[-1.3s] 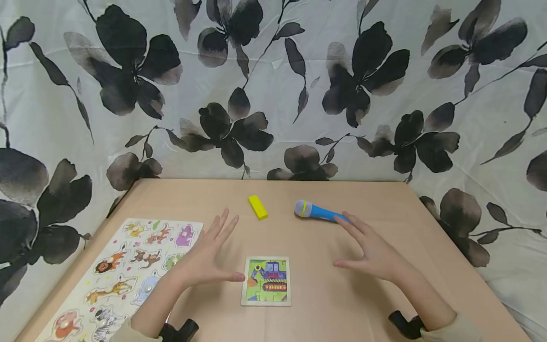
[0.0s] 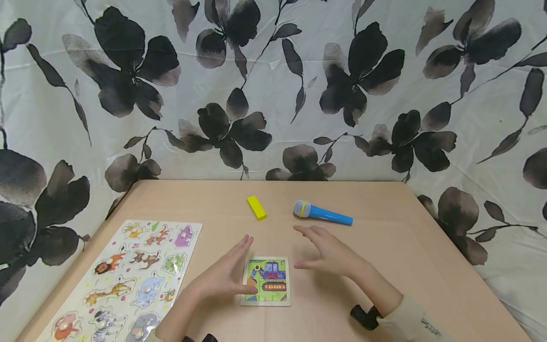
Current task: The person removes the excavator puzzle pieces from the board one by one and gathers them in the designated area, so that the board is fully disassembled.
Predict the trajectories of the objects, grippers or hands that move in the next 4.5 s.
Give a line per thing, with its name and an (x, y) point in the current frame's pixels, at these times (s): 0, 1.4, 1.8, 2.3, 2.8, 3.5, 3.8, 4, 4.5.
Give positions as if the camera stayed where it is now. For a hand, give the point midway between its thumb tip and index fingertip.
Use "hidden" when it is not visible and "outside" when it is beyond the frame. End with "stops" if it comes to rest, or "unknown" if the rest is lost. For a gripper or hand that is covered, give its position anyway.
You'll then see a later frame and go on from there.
left hand: (252, 265) (251, 280) (253, 277) stops
right hand: (292, 246) (265, 259) (259, 262) (253, 265) stops

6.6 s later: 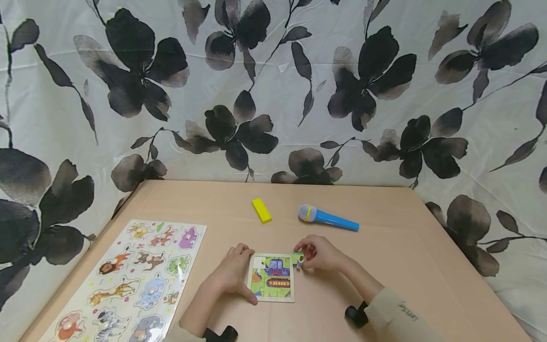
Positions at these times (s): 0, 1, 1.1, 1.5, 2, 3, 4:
green puzzle piece with excavator arm: (298, 258) (318, 253) (318, 253) (318, 253) (318, 252) hidden (318, 251)
right hand: (297, 261) (317, 253) (317, 253) (317, 252) (315, 252) (292, 251) (265, 263)

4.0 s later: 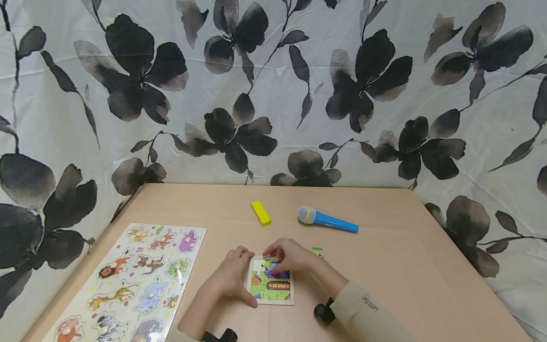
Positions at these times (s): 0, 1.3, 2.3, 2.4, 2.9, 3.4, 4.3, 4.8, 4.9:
puzzle piece with blue cab window: (272, 264) (272, 264) (272, 264) (272, 264) (271, 265) (272, 264) (278, 263) (301, 257) (307, 256)
right hand: (265, 265) (264, 272) (265, 272) (265, 272) (265, 268) (265, 268) (274, 267) (301, 261) (306, 260)

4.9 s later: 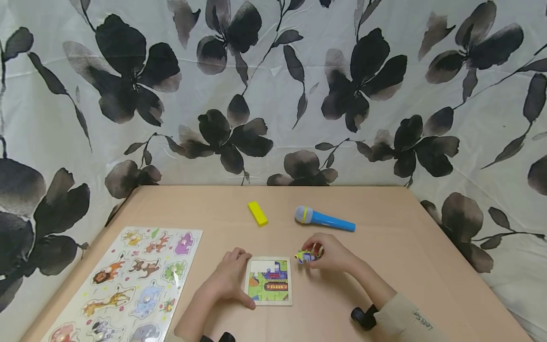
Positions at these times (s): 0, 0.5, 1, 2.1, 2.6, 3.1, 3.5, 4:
puzzle piece with blue cab window: (304, 256) (327, 253) (337, 253) stops
right hand: (303, 260) (327, 255) (337, 255) (337, 256) (337, 256) (332, 254) (322, 254) (299, 260)

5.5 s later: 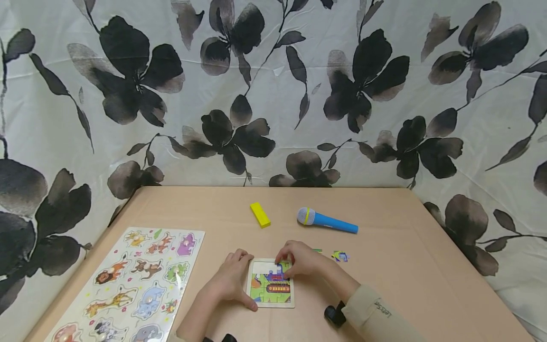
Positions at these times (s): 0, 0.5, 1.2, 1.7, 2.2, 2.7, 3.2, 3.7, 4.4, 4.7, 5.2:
green and purple corner puzzle piece: (285, 267) (285, 267) (285, 267) (286, 268) (285, 267) (285, 266) (299, 264) (324, 260) (356, 258) (363, 257) (365, 257)
right hand: (277, 272) (277, 274) (277, 271) (280, 270) (281, 272) (282, 270) (295, 267) (326, 262) (357, 260) (364, 260) (366, 259)

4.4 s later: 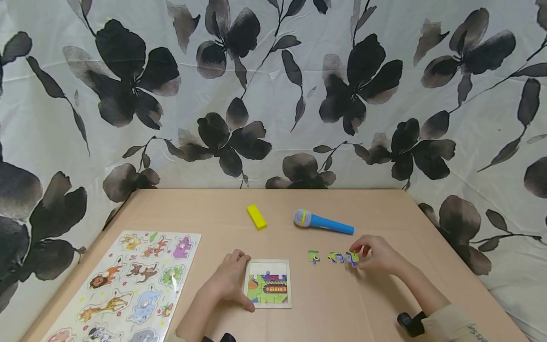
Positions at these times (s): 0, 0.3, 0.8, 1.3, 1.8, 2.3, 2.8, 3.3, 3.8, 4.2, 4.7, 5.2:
right hand: (354, 261) (361, 261) (362, 260) (362, 261) (346, 256) (319, 262) (294, 270) (269, 276) (256, 287) stops

